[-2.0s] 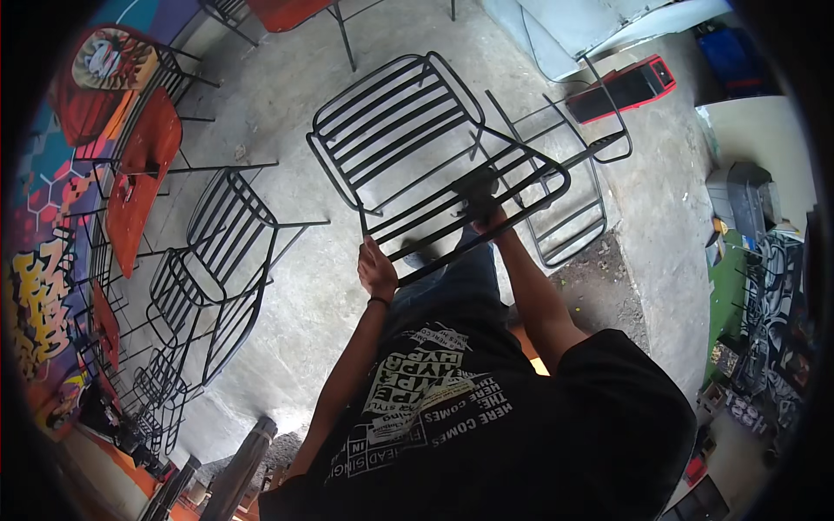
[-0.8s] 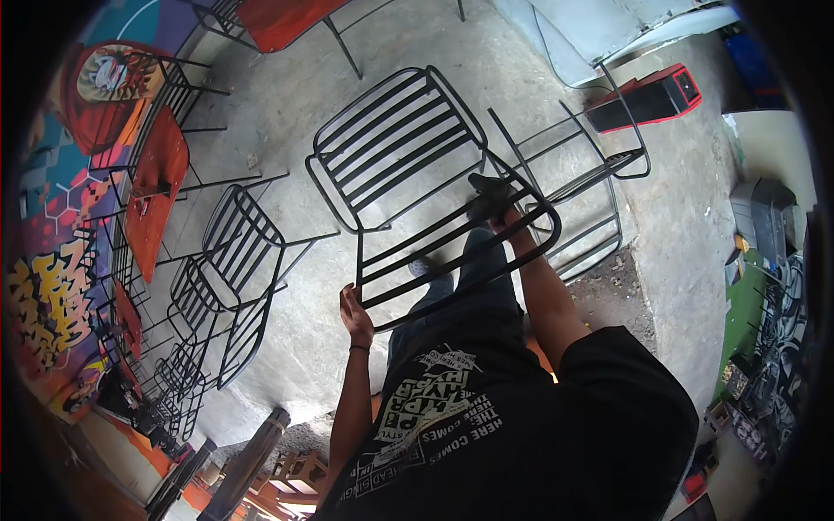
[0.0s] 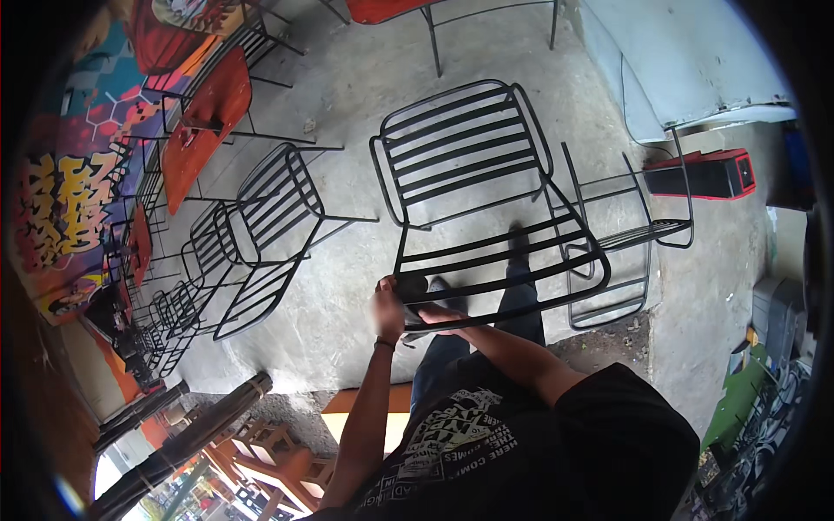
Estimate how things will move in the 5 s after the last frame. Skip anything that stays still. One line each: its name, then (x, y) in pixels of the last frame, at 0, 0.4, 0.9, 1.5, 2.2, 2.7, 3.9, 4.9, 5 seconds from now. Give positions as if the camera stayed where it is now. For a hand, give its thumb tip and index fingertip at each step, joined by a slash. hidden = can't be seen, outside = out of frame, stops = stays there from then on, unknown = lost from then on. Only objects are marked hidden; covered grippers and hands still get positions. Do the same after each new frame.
black metal slatted armchair: (472, 189) (467, 187) (468, 192) (481, 192) (481, 192) (476, 197) (494, 196) (491, 199) (482, 207)
dark gray cleaning cloth: (412, 293) (439, 326) (459, 242) (431, 151) (391, 210) (370, 151) (410, 226) (408, 233) (404, 239)
left hand: (380, 282)/(393, 277) (417, 261)/(422, 261) (440, 265)/(425, 244) (409, 239)/(401, 244) (332, 181)/(347, 181) (398, 249)/(396, 251) (435, 253)/(436, 257) (432, 258)/(431, 261) (428, 267)/(426, 270)
right hand: (412, 317)/(409, 304) (454, 337)/(447, 332) (486, 251)/(470, 234) (431, 156)/(437, 148) (403, 223)/(393, 221) (389, 155)/(368, 152) (404, 255)/(406, 255) (403, 263)/(405, 262) (401, 273)/(401, 272)

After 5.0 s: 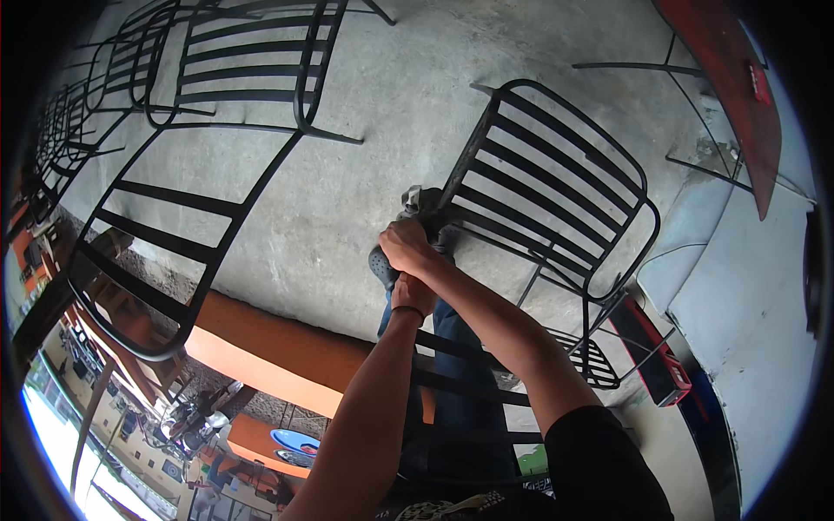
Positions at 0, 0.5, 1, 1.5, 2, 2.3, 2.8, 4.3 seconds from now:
black metal slatted armchair: (521, 232) (534, 237) (550, 241) (539, 242) (532, 240) (530, 240) (531, 242) (530, 247)
dark gray cleaning cloth: (421, 210) (437, 210) (515, 189) (613, 120) (548, 96) (512, 134) (478, 193) (518, 196)
left hand: (430, 278)/(423, 273) (439, 278)/(432, 275) (445, 272)/(436, 276) stops
right hand: (389, 251)/(389, 248) (413, 233)/(407, 228) (539, 222)/(530, 195) (592, 137)/(614, 118) (535, 135)/(529, 108) (505, 164)/(496, 142) (457, 217)/(454, 197) (500, 221)/(524, 190)

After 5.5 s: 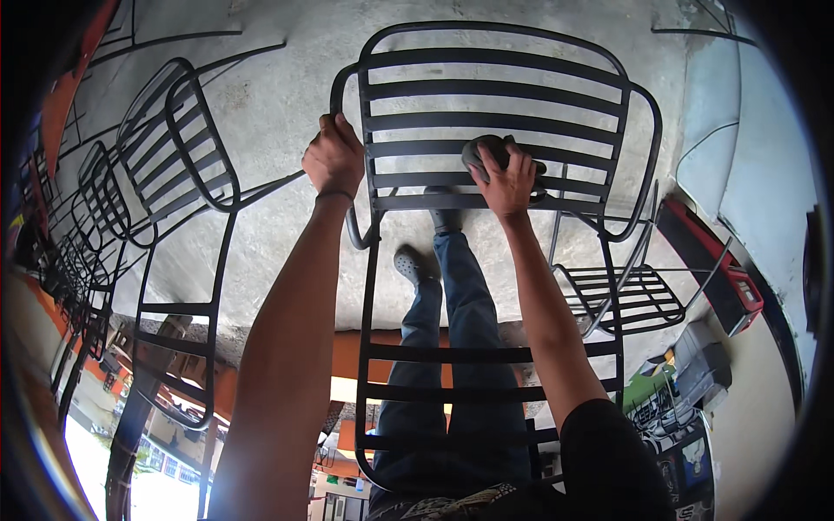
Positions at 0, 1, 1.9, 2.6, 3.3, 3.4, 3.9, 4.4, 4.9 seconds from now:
dark gray cleaning cloth: (495, 162) (398, 190) (468, 190) (600, 192) (582, 73) (579, 73) (546, 57) (477, 62) (587, 47)
right hand: (473, 168)/(479, 145) (356, 191)/(362, 174) (454, 191)/(475, 177) (595, 174)/(608, 178) (555, 77)/(571, 57) (552, 76)/(566, 55) (525, 61)/(552, 57) (476, 76)/(486, 47) (572, 38)/(595, 36)

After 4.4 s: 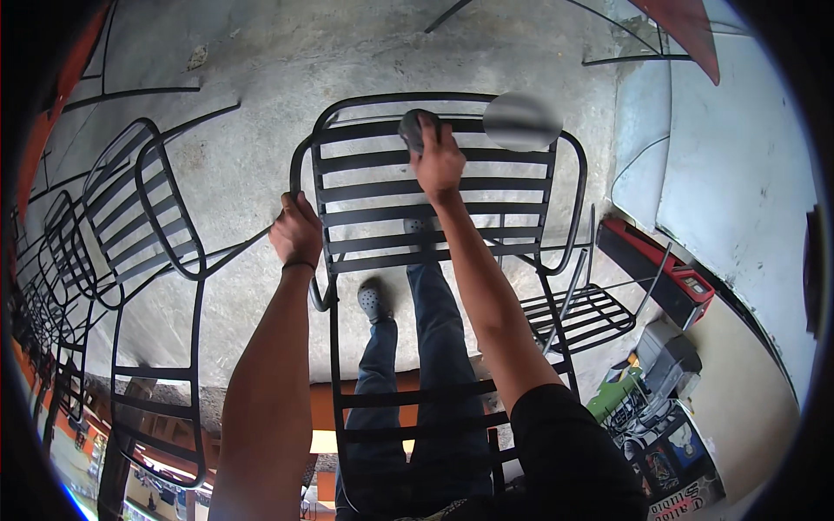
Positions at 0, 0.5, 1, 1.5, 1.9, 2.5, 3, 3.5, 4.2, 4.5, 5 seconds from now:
dark gray cleaning cloth: (420, 130) (519, 106) (331, 101) (556, 112) (457, 88) (384, 88) (541, 108) (394, 85) (552, 105) (429, 96) (428, 126)
right hand: (418, 143)/(427, 117) (506, 99)/(527, 94) (324, 101)/(329, 85) (548, 86)/(561, 86) (423, 73)/(437, 67) (339, 86)/(351, 86) (540, 96)/(544, 101) (348, 86)/(359, 77) (537, 93)/(552, 87) (416, 91)/(438, 80) (414, 119)/(422, 100)

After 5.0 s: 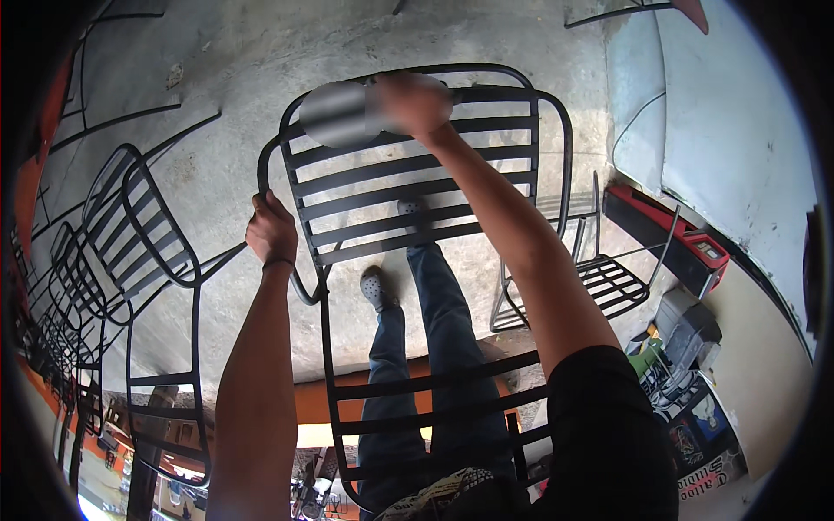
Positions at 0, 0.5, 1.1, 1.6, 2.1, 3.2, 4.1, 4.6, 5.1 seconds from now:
black metal slatted armchair: (427, 232) (418, 235) (420, 238) (412, 239) (418, 237) (422, 238) (413, 240) (421, 236) (414, 243)
dark gray cleaning cloth: (397, 104) (404, 113) (496, 139) (333, 219) (478, 201) (536, 215) (524, 188) (357, 191) (451, 115)
right hand: (383, 99)/(387, 79) (388, 116)/(405, 95) (490, 139)/(504, 126) (336, 221)/(341, 200) (472, 200)/(484, 186) (519, 209)/(538, 198) (519, 176)/(535, 165) (354, 201)/(359, 174) (426, 96)/(439, 78)

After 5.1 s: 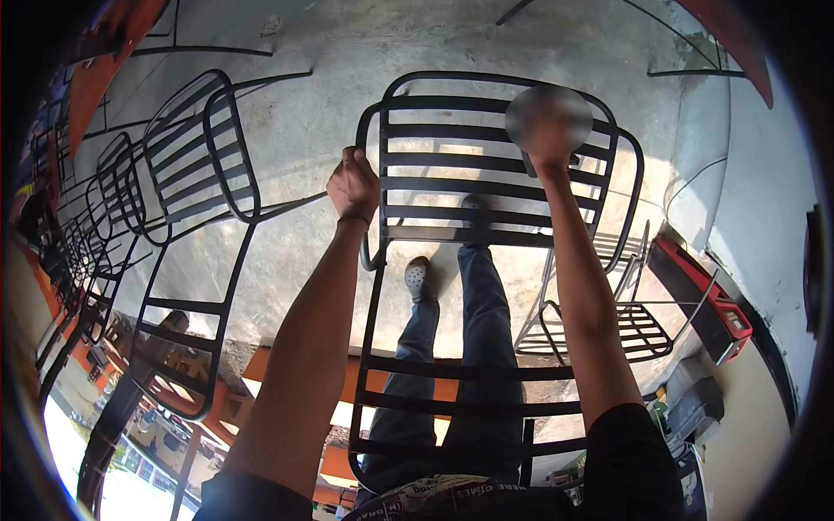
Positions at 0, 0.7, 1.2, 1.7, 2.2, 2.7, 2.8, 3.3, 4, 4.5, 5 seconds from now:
black metal slatted armchair: (486, 234) (462, 248) (463, 268) (475, 271) (452, 267) (474, 223) (481, 222) (521, 220) (542, 241) (539, 254) (515, 259)
dark gray cleaning cloth: (542, 128) (359, 164) (379, 286) (367, 313) (406, 80) (434, 62) (396, 74) (566, 90) (581, 287) (591, 420) (407, 429)
left hand: (357, 151)/(356, 155) (346, 189)/(365, 191) (388, 311)/(401, 311) (384, 328)/(398, 323) (365, 156)/(367, 164) (367, 149)/(364, 162) (368, 149)/(365, 162) (360, 151)/(355, 163) (349, 144)/(342, 156) (343, 139)/(336, 153) (361, 134)/(353, 148)
right hand: (523, 104)/(538, 91) (361, 178)/(347, 163) (376, 289)/(362, 276) (363, 317)/(352, 304) (382, 65)/(365, 51) (421, 52)/(428, 48) (378, 75)/(383, 68) (563, 78)/(563, 66) (595, 277)/(594, 286) (607, 411)/(608, 406) (387, 440)/(392, 421)

